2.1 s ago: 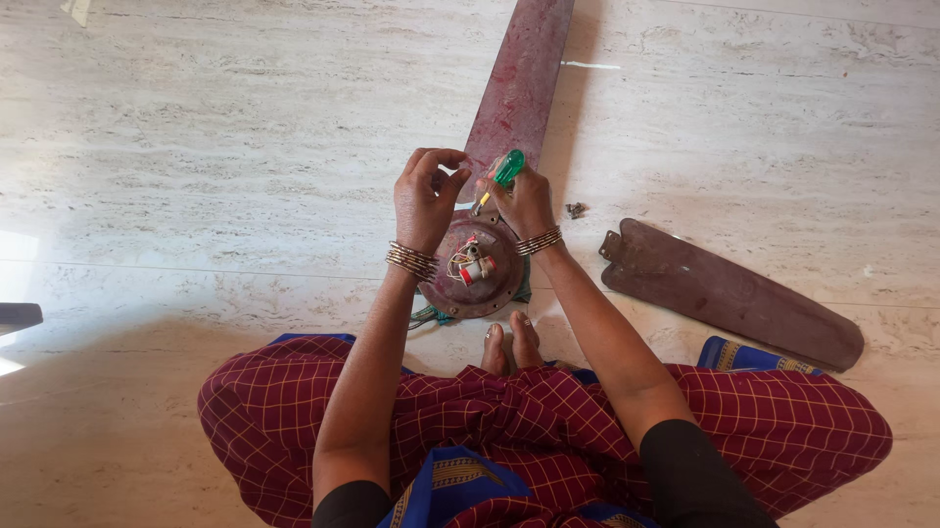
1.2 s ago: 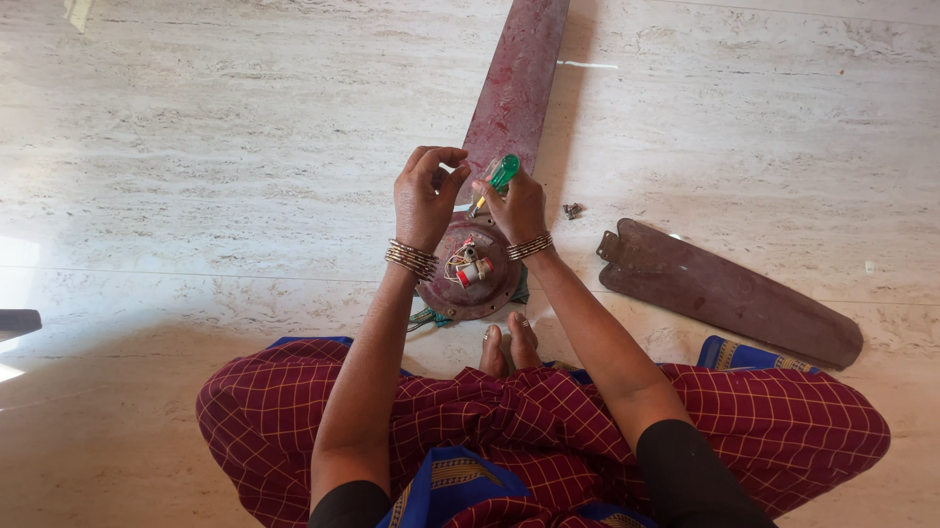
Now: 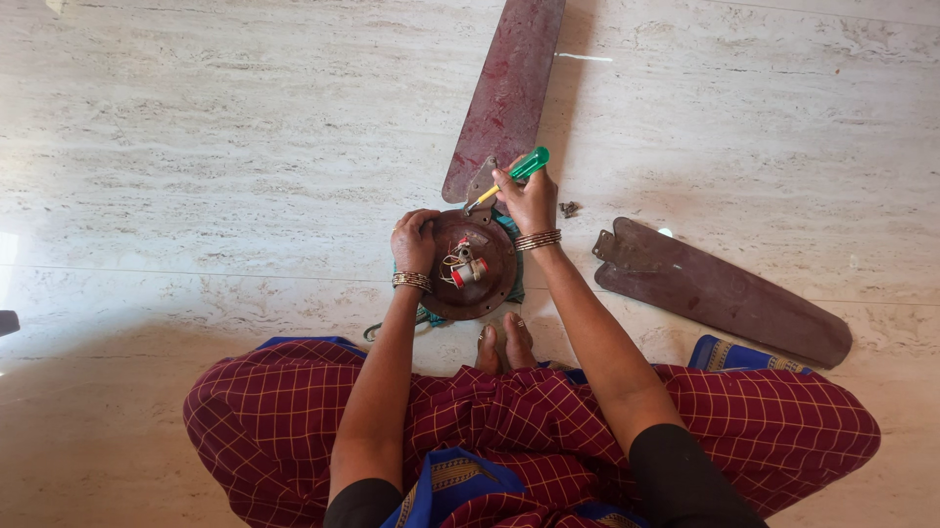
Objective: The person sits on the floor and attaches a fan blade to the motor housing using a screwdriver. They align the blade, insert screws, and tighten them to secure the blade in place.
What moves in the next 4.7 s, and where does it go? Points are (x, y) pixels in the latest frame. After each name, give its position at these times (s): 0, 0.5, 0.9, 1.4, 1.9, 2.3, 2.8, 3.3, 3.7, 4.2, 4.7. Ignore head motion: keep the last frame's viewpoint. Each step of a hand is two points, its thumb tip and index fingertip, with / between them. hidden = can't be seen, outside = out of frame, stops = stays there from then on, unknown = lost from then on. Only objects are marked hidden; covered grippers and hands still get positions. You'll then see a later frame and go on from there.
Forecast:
green-handled screwdriver: (513, 176) (493, 181) (482, 171) (477, 170) (473, 166) (476, 186) (472, 174) stops
left hand: (430, 223)/(435, 216) (432, 221)/(437, 213) (490, 181)/(493, 147) (485, 174)/(483, 156) (500, 170)/(466, 158) (482, 173)/(482, 158) (494, 181)/(472, 162) (498, 186)/(479, 158) (492, 184)/(481, 152) (488, 181)/(485, 153) (491, 179)/(474, 155)
right hand: (495, 172)/(511, 167) (471, 182)/(488, 177) (470, 181)/(481, 153) (469, 186)/(471, 154) (472, 189)/(479, 186) (471, 194)/(466, 182) (470, 199)/(472, 190) (471, 196)/(475, 189) (472, 193)/(471, 177) (472, 199)/(472, 184) (468, 201)/(471, 185)

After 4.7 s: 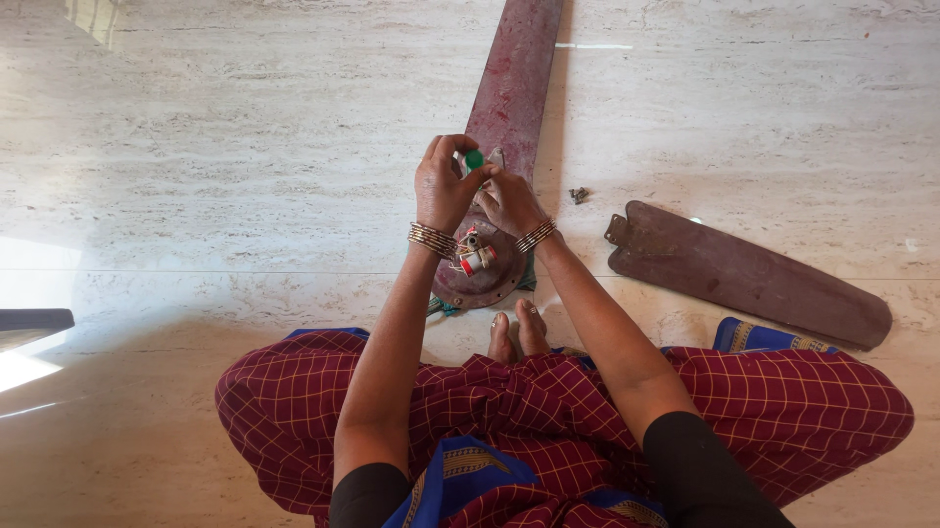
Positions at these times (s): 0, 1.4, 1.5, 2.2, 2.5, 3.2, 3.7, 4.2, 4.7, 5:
green-handled screwdriver: (474, 163) (477, 164) (479, 165) (480, 170) (477, 171) (467, 175) (385, 215) (359, 233) stops
small metal screw: hidden hidden hidden hidden hidden hidden hidden (475, 205) (512, 189) (534, 179)
left hand: (492, 166)/(474, 143) (501, 173)/(481, 144) (494, 170)/(482, 139) (500, 177)/(487, 147) (504, 176)/(486, 150) (501, 178)/(475, 162) (383, 205)/(368, 203) (348, 222)/(337, 224) (348, 223)/(337, 225) (336, 224)/(326, 226)
right hand: (475, 190)/(478, 174) (477, 191)/(480, 182) (478, 191)/(483, 174) (480, 193)/(484, 187) (480, 192)/(482, 188) (479, 195)/(480, 190) (475, 211)/(483, 202) (477, 214)/(478, 204) (475, 213)/(475, 212) (540, 177)/(536, 175)

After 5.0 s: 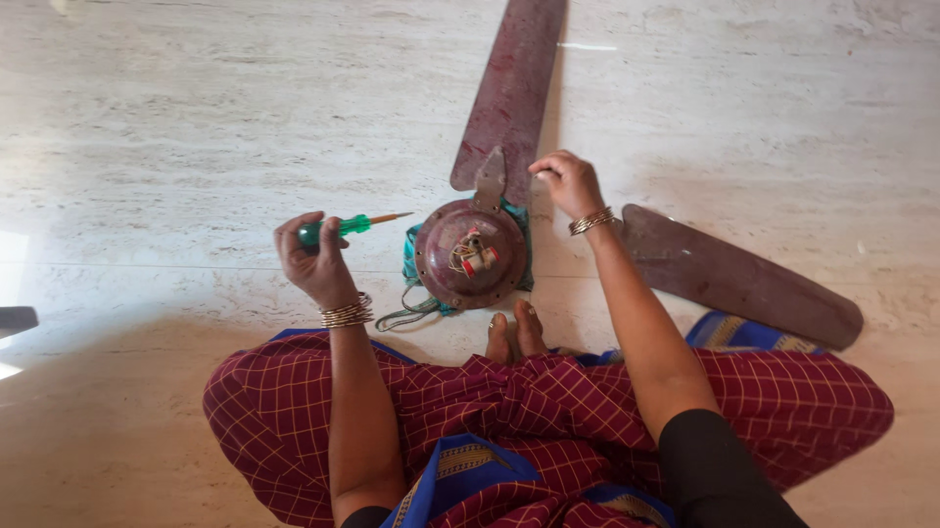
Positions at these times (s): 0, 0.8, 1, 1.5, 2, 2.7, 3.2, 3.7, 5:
green-handled screwdriver: (350, 226) (351, 232) (368, 228) (416, 246) (419, 247) (418, 242) (416, 243) (415, 241) (423, 244)
round maroon fan motor housing: (470, 254) (470, 254) (470, 254) (495, 239) (492, 231) (490, 229) (489, 229) (489, 225) (493, 220)
small metal screw: (533, 173) (620, 206) stops
left hand: (332, 214)/(321, 216) (314, 225)/(314, 225) (336, 226)/(334, 221) (435, 236)/(416, 235) (444, 248)/(423, 245) (440, 245)/(421, 236) (438, 245)/(419, 235) (440, 242)/(419, 233) (447, 246)/(424, 235)
right hand: (538, 171)/(534, 169) (611, 193)/(609, 189) (565, 239)/(569, 228) (514, 261)/(541, 223) (511, 268)/(540, 222) (505, 260)/(535, 212) (506, 261)/(535, 214) (507, 259)/(537, 208) (517, 251)/(534, 217)

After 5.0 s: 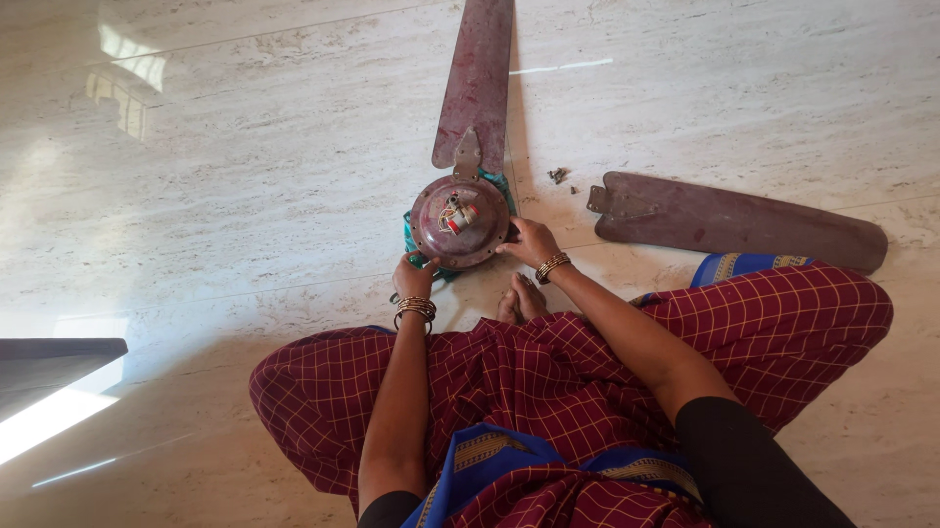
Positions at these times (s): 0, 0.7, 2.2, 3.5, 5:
green-handled screwdriver: (417, 263) (399, 289) (402, 290) (402, 293) (460, 293)
maroon fan blade: (477, 76) (477, 76) (474, 84) (471, 81) (461, 103)
left hand: (439, 260)/(418, 255) (395, 248)/(390, 249) (391, 244)/(388, 247) (393, 250)/(390, 251) (479, 274)/(478, 267)
right hand: (498, 251)/(509, 219) (538, 222)/(540, 218) (506, 161)/(506, 161) (500, 162)/(502, 162) (474, 317)/(470, 299)

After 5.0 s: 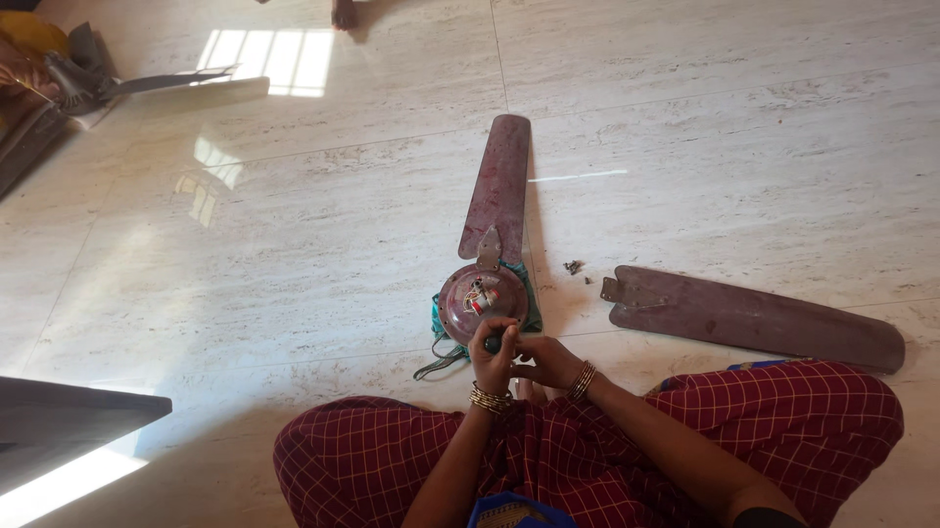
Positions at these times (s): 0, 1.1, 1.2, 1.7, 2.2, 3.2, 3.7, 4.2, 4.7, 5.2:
green-handled screwdriver: (496, 346) (519, 336) (521, 336) (423, 312) (413, 352) (421, 346) (410, 354) (428, 342) stops
round maroon fan motor housing: (483, 302) (483, 302) (483, 302) (483, 302) (483, 302) (483, 302) (483, 302) (491, 285) stops
maroon fan blade: (752, 318) (752, 318) (752, 318) (752, 318) (749, 320) (750, 306) (701, 315) (666, 329) (658, 330) (652, 333)
left hand: (514, 327)/(513, 322) (529, 338)/(523, 323) (532, 336)/(528, 324) (436, 314)/(422, 302) (429, 348)/(426, 342) (426, 341)/(426, 340) (433, 343)/(435, 334) (471, 319)/(465, 321) (480, 324)/(479, 327) (485, 320)/(486, 327)
right hand: (509, 372)/(505, 356) (541, 350)/(541, 338) (537, 356)/(535, 342) (620, 309)/(624, 294) (664, 270)/(678, 253) (662, 282)/(679, 260) (618, 291)/(621, 269) (606, 299)/(605, 279) (599, 302)/(596, 281) (600, 303)/(598, 282)

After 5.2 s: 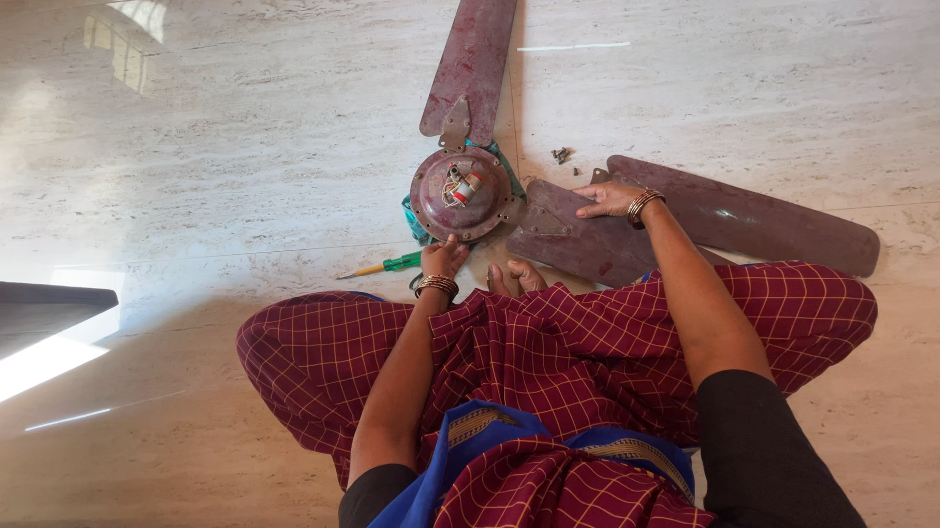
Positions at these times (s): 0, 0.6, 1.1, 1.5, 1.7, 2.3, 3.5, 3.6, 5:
maroon fan blade: (624, 248) (627, 247) (623, 245) (621, 243) (623, 243) (622, 243) (606, 240) stops
left hand: (453, 232)/(454, 240) (453, 233)/(456, 241) (472, 244)/(474, 257) (502, 249)/(501, 253) (508, 245)/(508, 247) (510, 242)/(505, 241) (508, 246)/(507, 245) stops
right hand: (576, 217)/(574, 193) (573, 215)/(569, 193) (568, 216)/(567, 194) (569, 216)/(566, 196) (568, 217)/(565, 196) (569, 217)/(566, 198) (566, 217)/(562, 194) (565, 218)/(562, 194) (566, 281)/(552, 206)

